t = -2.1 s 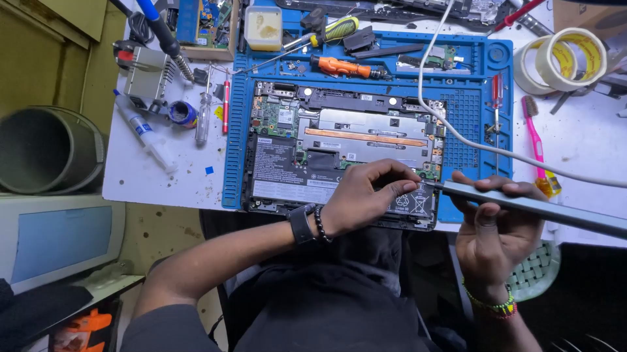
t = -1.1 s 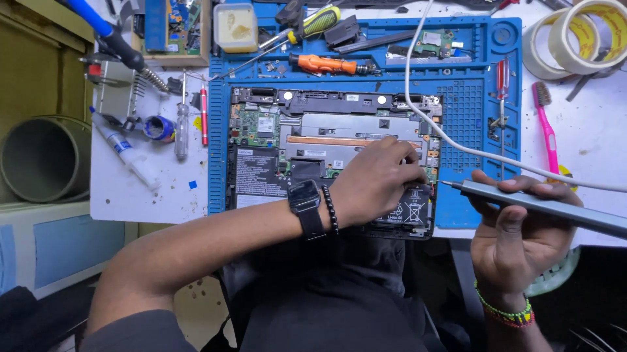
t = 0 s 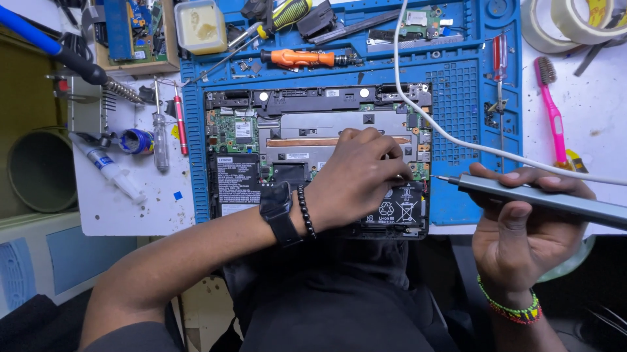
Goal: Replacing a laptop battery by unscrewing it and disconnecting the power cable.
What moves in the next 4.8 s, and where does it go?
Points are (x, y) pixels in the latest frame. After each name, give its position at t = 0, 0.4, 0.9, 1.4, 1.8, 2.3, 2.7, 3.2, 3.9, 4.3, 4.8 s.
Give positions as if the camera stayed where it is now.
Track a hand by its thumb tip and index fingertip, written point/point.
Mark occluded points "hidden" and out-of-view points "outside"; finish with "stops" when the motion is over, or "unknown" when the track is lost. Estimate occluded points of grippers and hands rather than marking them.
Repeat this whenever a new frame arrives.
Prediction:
grey electric screwdriver: (540, 199) (544, 202) (546, 204) (540, 209) (499, 199) (479, 190) (480, 189) (481, 188) (498, 205) (493, 212) (497, 222)
left hand: (388, 175)/(407, 177) (387, 173)/(401, 181) (393, 179)/(401, 180) (385, 181)/(403, 179) (314, 190)/(338, 181) (255, 194)/(259, 189) (273, 219)/(269, 201) (299, 215)/(294, 199) (342, 214)/(348, 208) (337, 214)/(342, 212) (409, 200)/(390, 184)
right hand: (519, 203)/(546, 182) (524, 206)/(555, 188) (525, 209)/(555, 188) (510, 212)/(549, 184) (472, 192)/(512, 167) (448, 185)/(475, 158) (451, 184)/(481, 159) (448, 183)/(472, 160) (458, 190)/(483, 181) (449, 192)/(473, 186) (465, 208)/(512, 200)

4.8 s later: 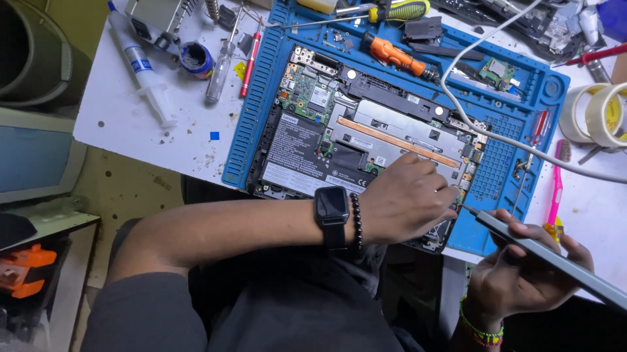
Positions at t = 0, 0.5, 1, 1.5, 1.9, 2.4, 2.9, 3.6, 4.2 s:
grey electric screwdriver: (549, 256) (556, 259) (564, 258) (576, 263) (567, 256) (544, 244) (512, 222) stops
left hand: (456, 218)/(442, 199) (446, 202)/(441, 206) (441, 189)/(435, 205) (438, 193)/(447, 196) (424, 185)/(434, 193) (411, 210)/(412, 218) (390, 224)/(387, 223) stops
right hand: (521, 238)/(568, 241) (524, 239)/(568, 243) (532, 234)/(575, 237) (538, 240)/(586, 246) (536, 236)/(585, 241) (508, 223)/(558, 218) (506, 212)/(542, 204) (499, 208)/(538, 201) (498, 211)/(533, 208)

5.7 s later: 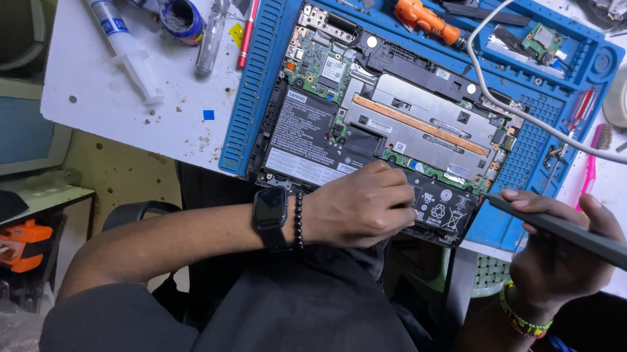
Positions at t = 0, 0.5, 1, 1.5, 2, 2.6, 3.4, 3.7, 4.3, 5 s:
left hand: (408, 215)/(397, 217) (406, 215)/(397, 216) (407, 214)/(395, 216) (404, 213)/(392, 217) (404, 211)/(421, 205) (402, 212)/(418, 205) stops
right hand: (532, 216)/(585, 202) (523, 213)/(568, 198) (529, 217)/(544, 210) (526, 205)/(553, 202) (518, 212)/(548, 202) (515, 212)/(537, 211) (516, 207)/(544, 210) (517, 216)/(545, 209) (517, 214)/(541, 213) (518, 205)/(544, 214)

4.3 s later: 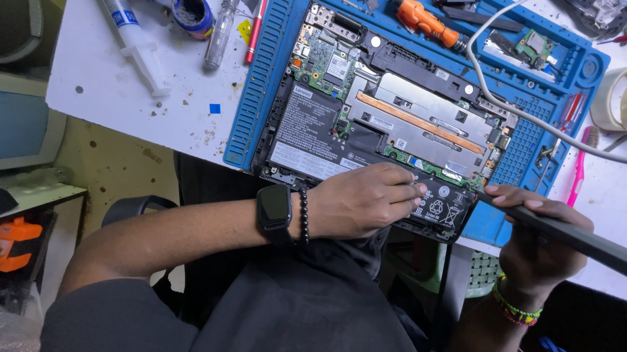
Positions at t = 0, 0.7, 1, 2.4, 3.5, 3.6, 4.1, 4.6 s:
right hand: (511, 209)/(534, 207) (512, 201)/(537, 208) (514, 202)/(539, 205) (515, 207)/(544, 207) (509, 203)/(538, 206) (509, 203)/(536, 207) (509, 202)/(535, 205) (513, 196)/(537, 201)

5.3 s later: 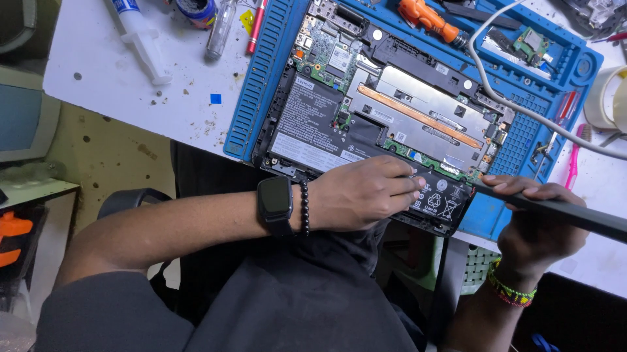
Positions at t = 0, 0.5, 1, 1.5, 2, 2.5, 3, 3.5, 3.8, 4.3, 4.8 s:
grey electric screwdriver: (550, 209) (563, 213) (569, 210) (619, 216) outside outside outside outside outside outside outside
left hand: (401, 203)/(415, 195) (403, 203)/(416, 196) (404, 201)/(415, 197) (403, 202)/(421, 198) (418, 215)/(444, 204) (422, 224)/(449, 212) (516, 204)/(524, 205) (508, 191)/(544, 198) (516, 187)/(514, 187) (531, 194)/(506, 193) (526, 189)/(511, 192)
right hand: (520, 196)/(531, 192) (546, 201)/(520, 197) (516, 212)/(523, 195) (601, 202)/outside (611, 227)/outside outside outside outside outside outside outside

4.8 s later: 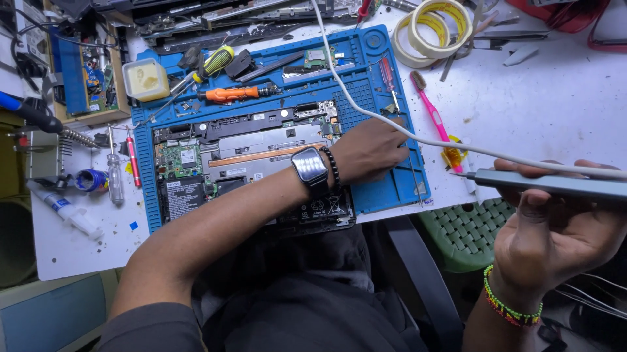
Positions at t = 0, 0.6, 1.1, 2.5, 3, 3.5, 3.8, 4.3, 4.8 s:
grey electric screwdriver: (551, 185) (562, 191) (556, 187) (580, 203) (593, 212) (487, 194) (399, 189) (372, 176) (375, 183)
left hand: (395, 147)/(384, 157) (423, 146)/(408, 149) (405, 147)/(394, 155) (407, 145)/(404, 161) (397, 141)/(396, 149) (281, 200)/(282, 194) (257, 209)/(257, 205) (274, 201)/(279, 195) (287, 202)/(277, 198)
right hand: (535, 184)/(581, 170) (537, 189)/(592, 176) (533, 187)/(585, 173) (549, 202)/(607, 185) (557, 213)/(616, 193) (485, 190)/(524, 175) (372, 194)/(387, 178) (341, 193)/(350, 173) (347, 198)/(359, 177)

